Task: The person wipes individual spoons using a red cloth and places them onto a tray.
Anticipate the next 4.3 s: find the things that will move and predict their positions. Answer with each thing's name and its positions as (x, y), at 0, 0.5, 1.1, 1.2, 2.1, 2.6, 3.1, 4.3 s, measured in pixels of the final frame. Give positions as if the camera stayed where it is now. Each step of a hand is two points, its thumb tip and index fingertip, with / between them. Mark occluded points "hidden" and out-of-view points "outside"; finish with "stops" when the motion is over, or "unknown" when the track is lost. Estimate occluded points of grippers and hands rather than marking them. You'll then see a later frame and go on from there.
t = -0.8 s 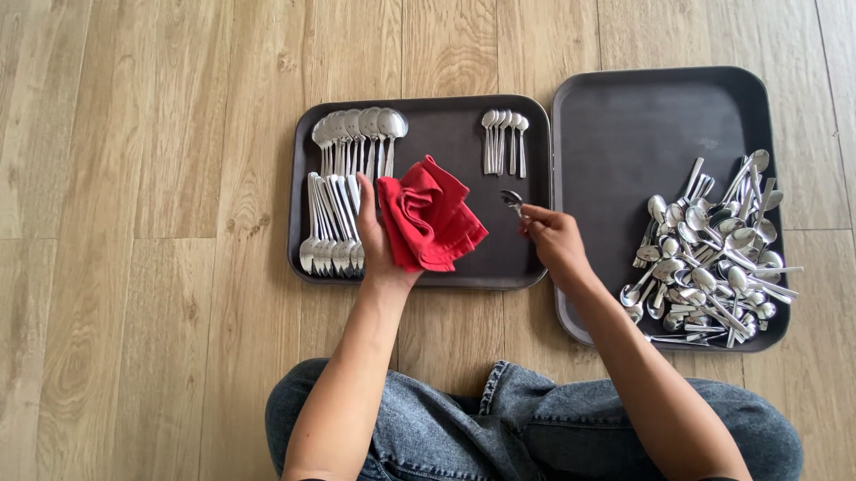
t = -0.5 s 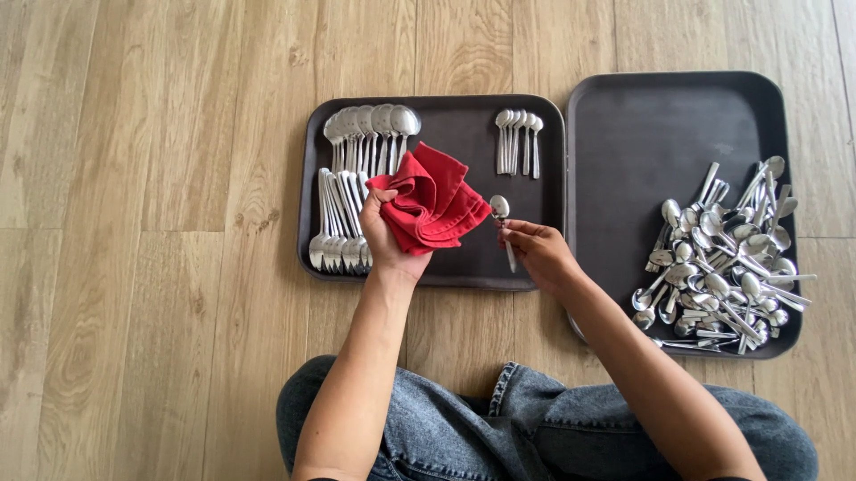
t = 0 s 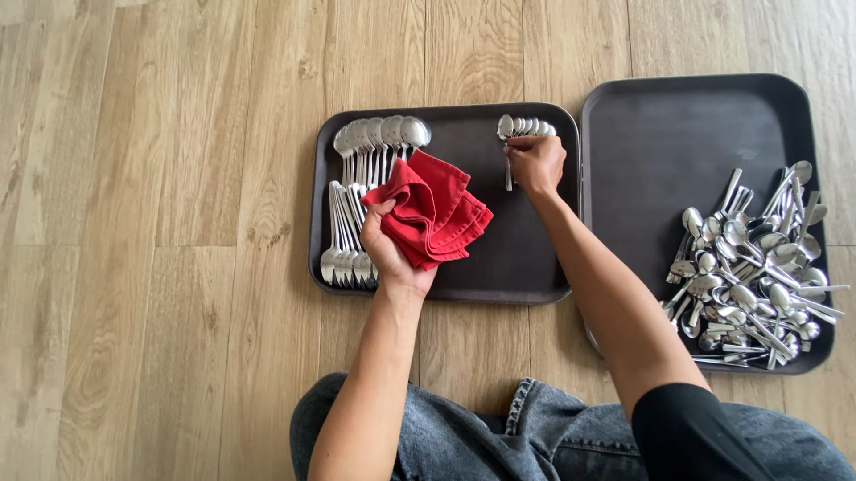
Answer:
red cloth: (428, 211) (434, 209) (440, 213) (442, 214) (455, 219) (476, 216) (483, 217) (506, 234)
silver spoon: hidden hidden hidden hidden hidden hidden (669, 197) (499, 234)
left hand: (394, 203)/(396, 185) (398, 198)/(404, 180) (407, 203)/(410, 184) (408, 204)/(411, 185) (461, 219)/(447, 206) (455, 206)/(461, 188) (493, 218)/(469, 200) (477, 220)/(489, 210)
right hand: (508, 150)/(508, 140) (509, 142)/(508, 133) (503, 189)/(505, 166) (501, 196)/(503, 166) (694, 243)/(706, 220) (718, 210)/(714, 201) (660, 209)/(651, 171) (503, 254)/(489, 257)

